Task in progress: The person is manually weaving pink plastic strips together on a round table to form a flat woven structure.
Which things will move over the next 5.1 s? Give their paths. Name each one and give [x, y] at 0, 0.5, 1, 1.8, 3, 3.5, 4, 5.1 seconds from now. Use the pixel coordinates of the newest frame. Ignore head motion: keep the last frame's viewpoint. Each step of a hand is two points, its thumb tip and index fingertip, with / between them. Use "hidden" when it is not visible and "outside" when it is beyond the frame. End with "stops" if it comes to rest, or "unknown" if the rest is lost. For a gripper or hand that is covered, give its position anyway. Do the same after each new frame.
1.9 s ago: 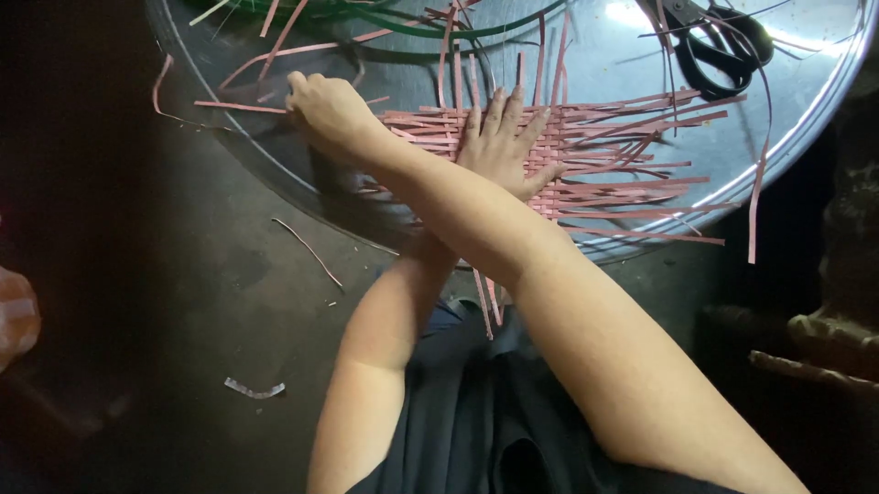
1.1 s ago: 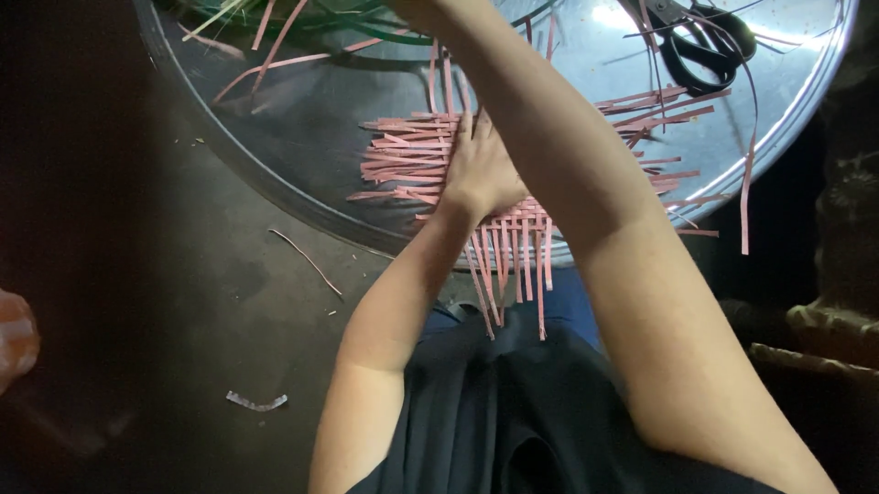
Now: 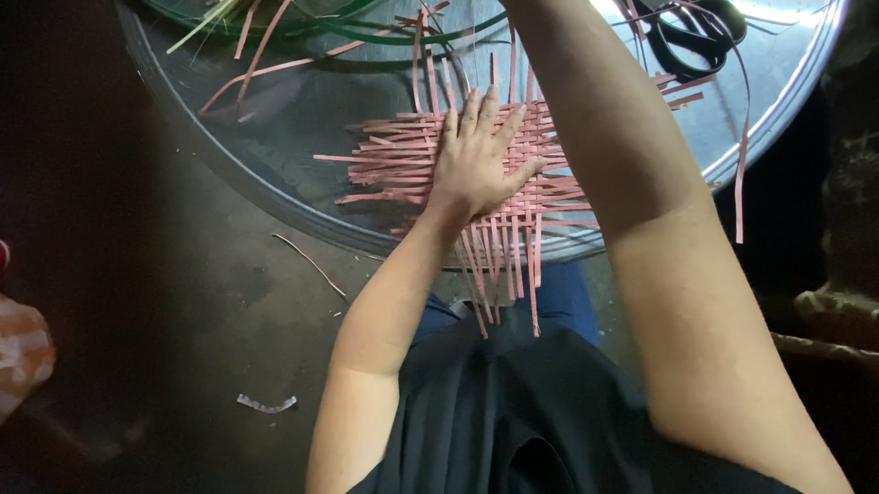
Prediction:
pink woven mat: [486, 161] [486, 161] [488, 162] [500, 157] stops
pink plastic strip: hidden hidden [566, 57] [573, 72] [592, 73] [574, 50] [559, 58] [584, 41]
left hand: [542, 157]/[521, 101] [543, 160]/[522, 103] [542, 158]/[522, 101] [513, 90]/[523, 76] [546, 114]/[547, 108] [539, 113]/[539, 106] [537, 114]/[540, 103] [537, 117]/[545, 97]

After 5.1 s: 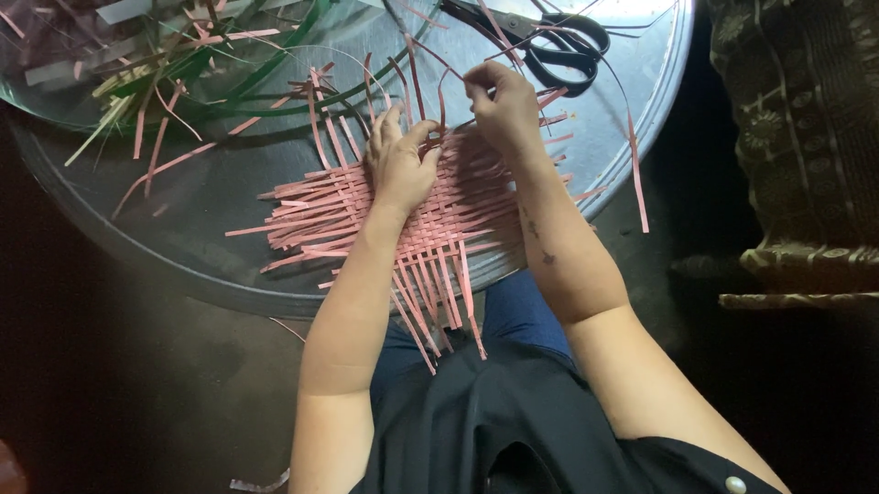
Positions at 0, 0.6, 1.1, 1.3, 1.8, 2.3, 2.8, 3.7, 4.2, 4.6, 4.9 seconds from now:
pink plastic strip: [461, 78] [435, 115] [433, 116] [435, 113] [438, 104] [439, 121] [440, 130] [442, 109] [435, 130] stops
left hand: [441, 151]/[443, 132] [405, 135]/[411, 125] [410, 128]/[413, 131] [419, 136]/[414, 141] [419, 143]/[407, 144] [417, 146]/[405, 149] [416, 148]/[406, 150] [409, 149]/[404, 152] [393, 128]/[379, 120] [377, 123]/[378, 130] [379, 124]/[376, 134]
right hand: [469, 86]/[461, 84] [446, 120]/[436, 122] [443, 121]/[437, 121] [444, 118]/[440, 122] [444, 110]/[444, 112] [441, 125]/[444, 128] [443, 134]/[447, 137] [444, 119]/[445, 124] [442, 132]/[436, 133] [442, 134]/[437, 135] [464, 79]/[462, 75]

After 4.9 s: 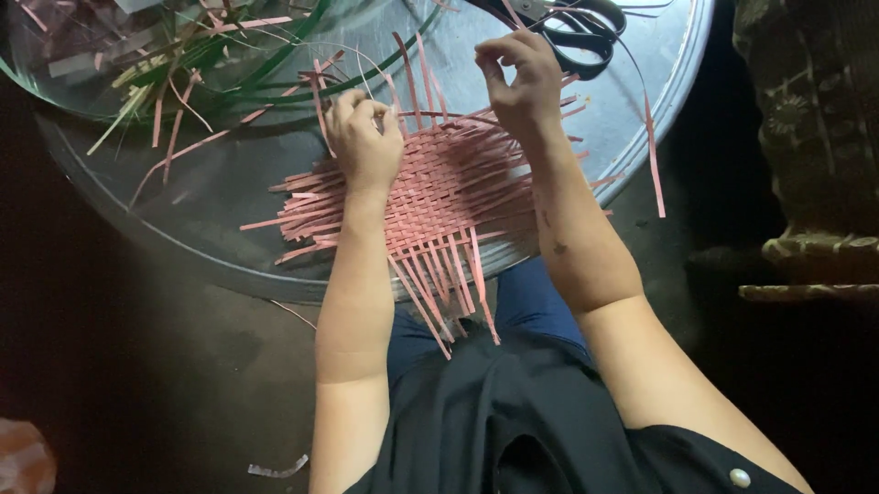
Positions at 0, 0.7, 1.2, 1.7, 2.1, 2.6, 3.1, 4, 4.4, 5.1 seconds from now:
pink woven mat: [431, 181] [421, 186] [413, 187] [409, 187] [412, 188] [409, 187] [412, 186] [409, 192] stops
pink plastic strip: [446, 115] [411, 121] [406, 119] [400, 120] [401, 123] [392, 129] [396, 132] [379, 140] [378, 140] [373, 135]
left hand: [390, 108]/[387, 118] [378, 100]/[370, 94] [372, 99]/[377, 117] [376, 126]/[389, 116] [365, 120]/[374, 109] [355, 137]/[359, 136] [346, 138]/[344, 144] [351, 135]/[353, 150] [326, 128]/[356, 126] [344, 148]/[363, 142]
right hand: [475, 59]/[473, 55] [411, 118]/[411, 119] [411, 118]/[415, 120] [406, 115]/[409, 118] [399, 123]/[399, 116] [394, 128]/[402, 124] [405, 124]/[408, 125] [388, 141]/[370, 137] [376, 138]/[378, 138] [374, 132]/[376, 136]

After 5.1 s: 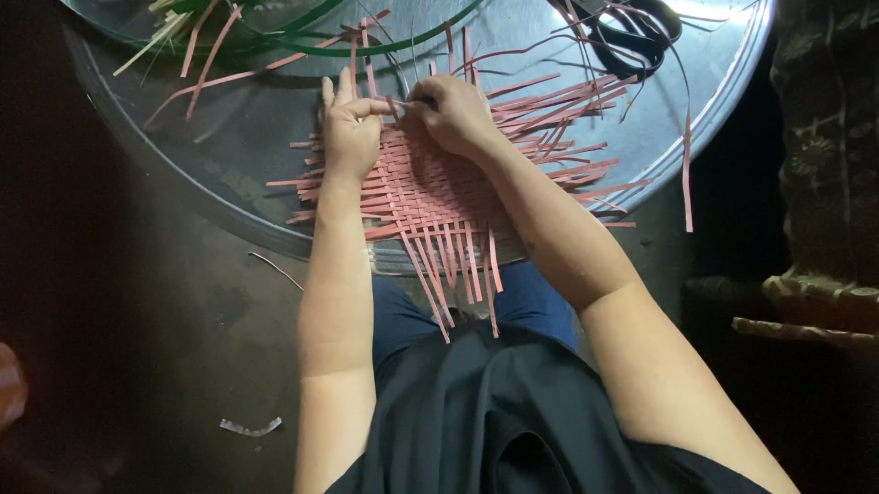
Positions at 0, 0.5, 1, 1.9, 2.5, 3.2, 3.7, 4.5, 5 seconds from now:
pink plastic strip: [409, 106] [413, 114] [411, 115] [410, 115] [417, 114] [424, 113] stops
left hand: [378, 115]/[398, 111] [375, 106]/[376, 113] [377, 109]/[371, 123] [348, 106]/[358, 113] [364, 107]/[362, 112] [359, 123]/[361, 118] [360, 120]/[361, 120] [367, 118]/[366, 119] [369, 118]/[366, 121]
right hand: [411, 102]/[412, 107] [400, 113]/[404, 108] [402, 114]/[404, 109] [401, 116]/[403, 110] [398, 109]/[392, 111] [396, 109]/[399, 112] [396, 107]/[401, 112] [398, 101]/[403, 105] [437, 121]/[446, 88]

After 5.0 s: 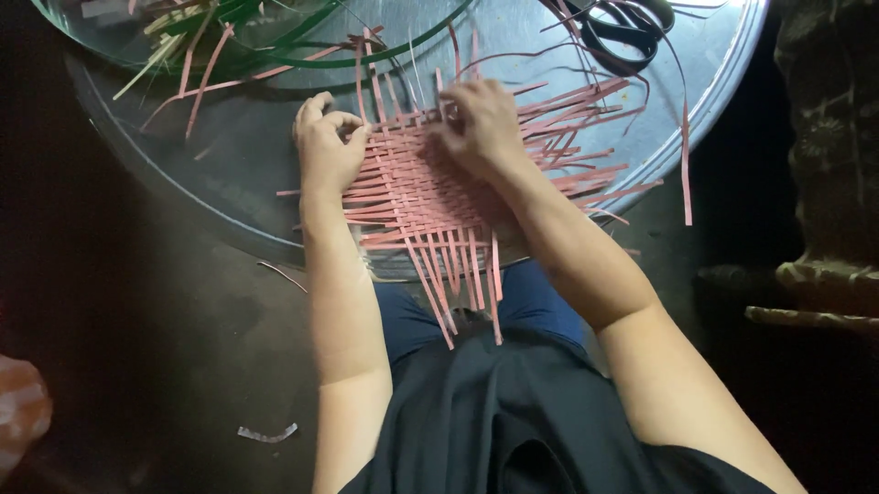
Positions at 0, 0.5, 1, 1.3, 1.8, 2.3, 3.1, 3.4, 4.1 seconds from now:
pink woven mat: [434, 174] [435, 175] [431, 177] [435, 174] [439, 174] [442, 171] [435, 174] [428, 155] [431, 148]
pink plastic strip: [423, 115] [423, 118] [409, 119] [418, 116] [441, 113] [457, 110] [450, 115] [444, 101] [448, 92]
left hand: [363, 127]/[361, 130] [343, 127]/[348, 138] [346, 128]/[357, 132] [388, 133]/[381, 122] [405, 146]/[402, 115] [409, 146]/[402, 115] [450, 146]/[426, 106] [449, 124]/[428, 85] [454, 115]/[432, 81]
right hand: [430, 127]/[437, 93] [415, 139]/[433, 99] [416, 136]/[432, 97] [413, 137]/[434, 97] [472, 88]/[481, 77] [497, 96]/[493, 96] [479, 100]/[484, 97] [455, 122]/[450, 116] [369, 347]/[346, 338]

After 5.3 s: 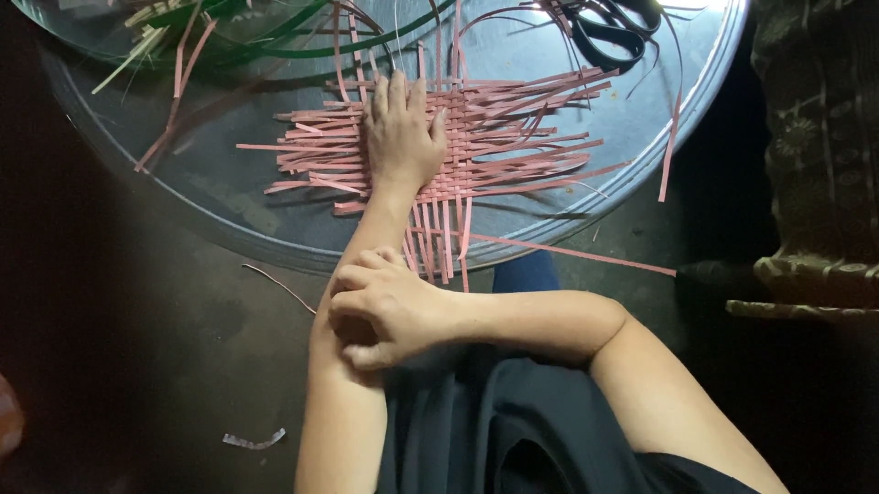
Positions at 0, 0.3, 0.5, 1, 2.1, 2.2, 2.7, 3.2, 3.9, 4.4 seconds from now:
pink plastic strip: [437, 88] [437, 88] [437, 88] [430, 99] [422, 84] [419, 85] [422, 93] stops
left hand: [442, 112]/[420, 79] [442, 112]/[421, 79] [442, 112]/[419, 78] [414, 112]/[410, 81] [396, 123]/[381, 88] [399, 123]/[383, 88] [416, 119]/[395, 86] [411, 120]/[399, 98] [412, 120]/[398, 108] [411, 117]/[397, 113]
right hand: [353, 362]/[336, 330] [341, 367]/[339, 322] [348, 370]/[334, 333] [426, 99]/[422, 86] [440, 110]/[442, 63] [440, 110]/[438, 73] [446, 107]/[437, 85] [444, 104]/[435, 95] stops

